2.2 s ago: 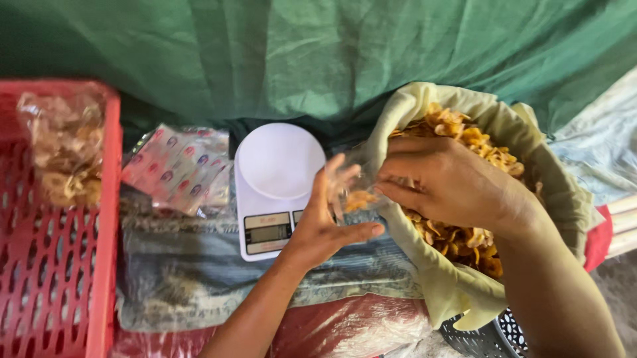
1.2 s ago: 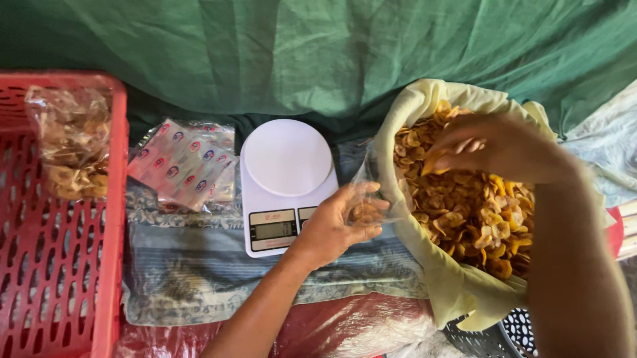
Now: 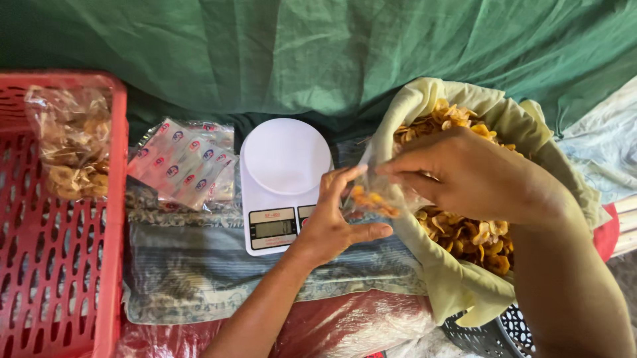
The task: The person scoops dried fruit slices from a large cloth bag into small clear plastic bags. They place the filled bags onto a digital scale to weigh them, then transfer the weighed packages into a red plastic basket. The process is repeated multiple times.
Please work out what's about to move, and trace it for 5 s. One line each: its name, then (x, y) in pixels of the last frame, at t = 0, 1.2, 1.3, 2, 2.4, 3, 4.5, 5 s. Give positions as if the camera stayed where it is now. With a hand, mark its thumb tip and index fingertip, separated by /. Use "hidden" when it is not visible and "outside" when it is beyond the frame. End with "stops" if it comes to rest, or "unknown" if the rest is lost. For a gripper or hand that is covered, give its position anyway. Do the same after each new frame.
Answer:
small clear plastic bag of dried fruit slices: (372, 194) (373, 195) (374, 198) (372, 184) (374, 190) (370, 196) (389, 186) (384, 198)
left hand: (390, 232)/(365, 164) (382, 223)/(377, 190) (382, 226)/(374, 195) (376, 215)/(371, 183) (379, 221)/(375, 188) (374, 210)/(371, 178) (379, 217)/(374, 188) (383, 221)/(380, 198)
right hand: (397, 187)/(375, 171) (418, 179)/(412, 169) (408, 187)/(393, 183) (421, 161)/(408, 156) (457, 147)/(450, 129) (423, 191)/(380, 178) (479, 156)/(476, 136) (401, 197)/(357, 186)

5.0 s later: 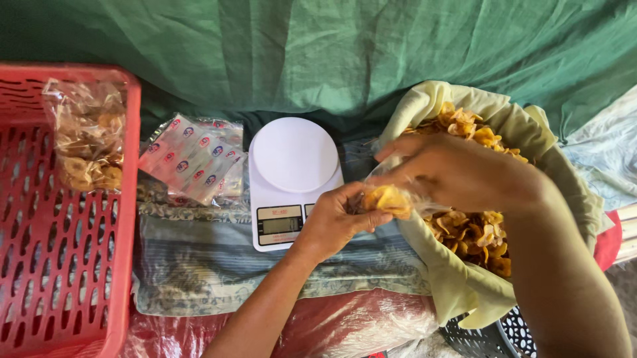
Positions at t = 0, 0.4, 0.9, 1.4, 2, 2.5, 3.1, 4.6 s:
small clear plastic bag of dried fruit slices: (390, 196) (390, 193) (391, 184) (388, 185) (381, 197) (385, 188) (381, 177) (394, 153)
left hand: (389, 219)/(386, 196) (394, 226)/(382, 170) (390, 218)/(383, 193) (387, 214)/(384, 189) (385, 216)/(382, 187) (390, 227)/(372, 166) (384, 212)/(375, 183) (387, 208)/(341, 145)
right hand: (408, 195)/(364, 183) (409, 170)/(392, 165) (427, 172)/(415, 162) (442, 160)/(440, 156) (414, 184)/(394, 179) (397, 177)/(386, 160) (416, 145)/(409, 133) (419, 155)/(414, 145)

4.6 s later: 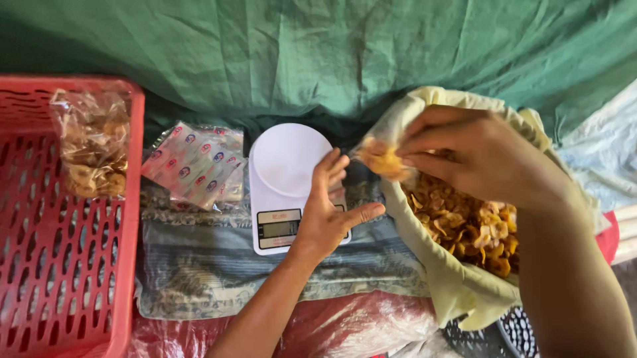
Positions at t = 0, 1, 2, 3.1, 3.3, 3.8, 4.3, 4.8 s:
small clear plastic bag of dried fruit slices: (384, 159) (371, 183) (367, 192) (364, 179) (368, 182) (373, 195) (377, 195) (377, 185)
left hand: (381, 213)/(335, 152) (376, 215)/(367, 182) (384, 222)/(369, 176) (374, 209)/(360, 184) (377, 212)/(362, 184) (383, 221)/(366, 190) (382, 223)/(364, 184) (379, 214)/(362, 194)
right hand: (409, 161)/(404, 151) (419, 165)/(417, 158) (381, 177)/(364, 167) (408, 146)/(410, 141) (442, 130)/(442, 123) (397, 188)/(384, 178) (399, 183)/(381, 168) (413, 162)/(414, 163)

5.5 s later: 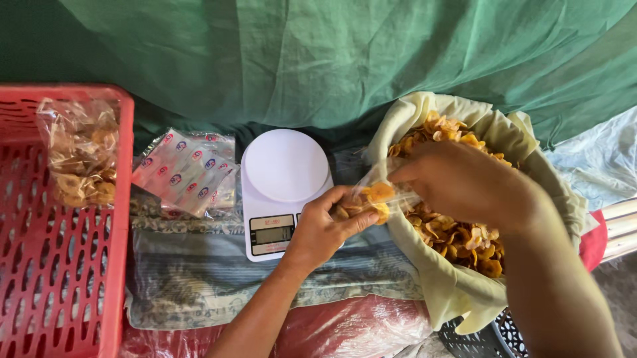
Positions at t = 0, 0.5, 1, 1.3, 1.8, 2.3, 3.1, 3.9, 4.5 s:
small clear plastic bag of dried fruit slices: (371, 197) (374, 188) (370, 187) (370, 189) (367, 191) (365, 195) (375, 194) (376, 198) (315, 171)
left hand: (375, 216)/(367, 195) (373, 209)/(362, 197) (371, 211)/(364, 190) (371, 212)/(365, 193) (371, 214)/(365, 196) (372, 215)/(367, 194) (372, 216)/(370, 199) (370, 221)/(370, 201) (249, 196)/(233, 177)
right hand: (420, 188)/(392, 182) (430, 132)/(420, 115) (448, 144)/(444, 128) (436, 150)/(434, 133) (446, 136)/(441, 121) (390, 175)/(390, 155) (415, 164)/(414, 155) (391, 193)/(366, 176) (339, 146)/(326, 135)

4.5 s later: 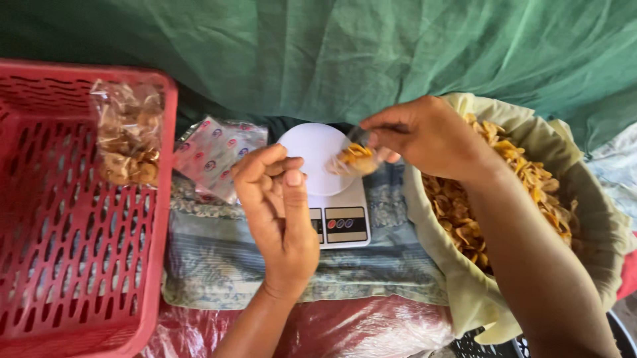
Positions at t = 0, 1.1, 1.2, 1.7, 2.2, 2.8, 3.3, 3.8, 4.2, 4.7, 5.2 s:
small clear plastic bag of dried fruit slices: (355, 156) (299, 156) stops
left hand: (293, 175)/(279, 156) (270, 166)/(266, 157) (271, 166)/(268, 157) (274, 167)/(273, 158) (276, 165)/(275, 159) (310, 176)/(300, 156) (288, 180)/(268, 149) (283, 175)/(265, 152) stops
right hand: (375, 136)/(361, 125) (383, 180)/(367, 169) (387, 172)/(376, 160) (382, 175)/(371, 160) (337, 180)/(320, 168) (364, 175)/(348, 168) (330, 178)/(315, 163) (346, 188)/(355, 184) (448, 160)/(450, 150) (354, 189)/(349, 181) (322, 187)/(317, 171)

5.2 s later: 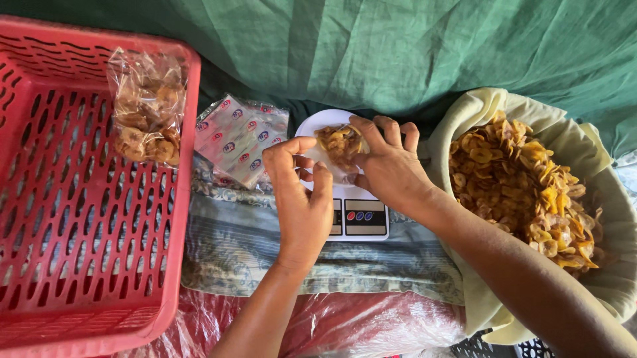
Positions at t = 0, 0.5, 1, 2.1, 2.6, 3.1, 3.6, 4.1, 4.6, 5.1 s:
dried fruit slice: hidden hidden hidden hidden (418, 154) (406, 159) (440, 165) hidden hidden hidden
left hand: (320, 168)/(310, 144) (320, 167)/(311, 144) (320, 168)/(313, 145) (318, 167)/(309, 146) (317, 168)/(312, 149) (322, 165)/(318, 145) (352, 170)/(355, 158) (345, 168)/(348, 157) (314, 162)/(315, 147) (304, 162)/(305, 147)
right hand: (354, 181)/(350, 165) (455, 169)/(473, 150) (513, 157)/(529, 151) (346, 173)/(339, 158) (436, 170)/(435, 158) (422, 173)/(425, 159) (453, 172)/(463, 154) (470, 195)/(473, 181) (422, 190)/(433, 177) (362, 186)/(356, 175)

